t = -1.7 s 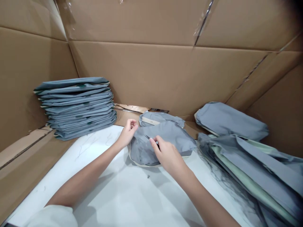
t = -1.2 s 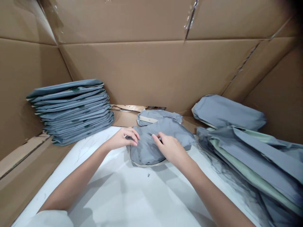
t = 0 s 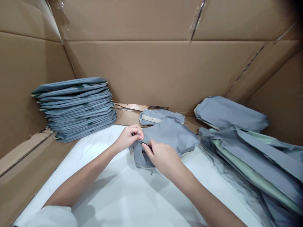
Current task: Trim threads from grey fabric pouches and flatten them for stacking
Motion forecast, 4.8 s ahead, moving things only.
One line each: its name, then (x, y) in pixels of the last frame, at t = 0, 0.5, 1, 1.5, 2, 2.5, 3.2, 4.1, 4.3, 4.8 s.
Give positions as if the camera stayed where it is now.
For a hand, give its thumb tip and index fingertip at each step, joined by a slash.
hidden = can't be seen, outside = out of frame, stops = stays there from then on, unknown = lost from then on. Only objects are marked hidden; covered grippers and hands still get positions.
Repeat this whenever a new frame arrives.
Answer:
black thread snips: (146, 144) (147, 145) (147, 146) (146, 147) (146, 149) (149, 148) (158, 143) (149, 149) stops
left hand: (143, 137)/(142, 140) (142, 136)/(141, 139) (143, 135)/(141, 137) (144, 134)/(142, 136) (143, 135)/(142, 136) (144, 134)/(142, 136) (144, 145)/(141, 145) (141, 142)/(141, 144) stops
right hand: (145, 145)/(150, 149) (147, 143)/(151, 153) (145, 144)/(150, 154) (142, 145)/(147, 152) (142, 146)/(146, 152) (144, 145)/(147, 152) (154, 141)/(158, 148) (147, 149)/(149, 151) stops

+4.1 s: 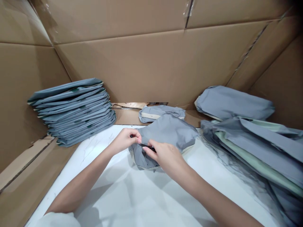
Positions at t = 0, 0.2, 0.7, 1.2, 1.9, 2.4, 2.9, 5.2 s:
grey zippered fabric pouch with green panel: (163, 136) (164, 136) (163, 136) (159, 142) (158, 140) (155, 138) (149, 127) hidden
black thread snips: (148, 147) (148, 147) (149, 147) (172, 136) (192, 125) (190, 128) (189, 127) (177, 149)
left hand: (140, 141)/(140, 143) (140, 140)/(140, 143) (139, 140)/(139, 142) (116, 117)/(113, 121) (136, 132)/(135, 124) (122, 128)/(118, 143) (122, 134)/(111, 122) unknown
right hand: (146, 148)/(150, 149) (146, 148)/(149, 149) (146, 147)/(150, 151) (166, 134)/(175, 144) (183, 129)/(188, 128) (181, 127)/(184, 126) (181, 121)/(185, 122) (170, 150)/(171, 147)

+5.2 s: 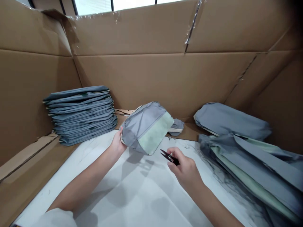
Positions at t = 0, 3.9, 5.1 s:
black thread snips: (170, 158) (211, 120) (130, 163)
right hand: (163, 158)/(166, 155) (203, 119)/(204, 131) (126, 151)/(128, 163)

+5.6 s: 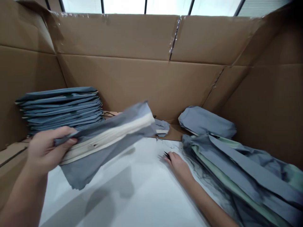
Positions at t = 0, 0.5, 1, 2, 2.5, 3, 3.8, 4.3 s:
grey zippered fabric pouch with green panel: (107, 143) (148, 163) (152, 157) (149, 161) (141, 182) (148, 182) (155, 195) outside
black thread snips: (168, 156) (172, 160) (178, 165) stops
left hand: (72, 139)/(74, 139) (118, 171)/(116, 178) (130, 172)/(127, 178) (100, 189)/(92, 203) (124, 199)/(89, 180) (87, 163)/(98, 141) (109, 164)/(112, 151) (125, 172)/(127, 163)

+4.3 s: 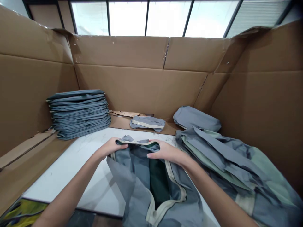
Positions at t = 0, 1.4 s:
left hand: (128, 145)/(129, 142) (133, 157)/(140, 151)
right hand: (150, 154)/(146, 143) (176, 160)/(154, 156)

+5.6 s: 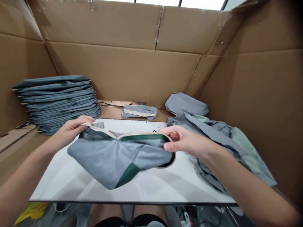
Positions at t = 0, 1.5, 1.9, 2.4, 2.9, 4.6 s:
grey zippered fabric pouch with green panel: (121, 153) (118, 130) (113, 146) (130, 176) (133, 172) (151, 168)
left hand: (90, 124)/(90, 122) (98, 135)/(85, 131) (106, 119)/(107, 103) (119, 140)/(119, 138) (123, 141)/(133, 133) (127, 154)/(136, 143)
right hand: (164, 151)/(166, 150) (139, 135)/(148, 119) (135, 131)/(128, 127) (150, 134)/(144, 133) (141, 124)/(136, 125) (155, 132)/(147, 131)

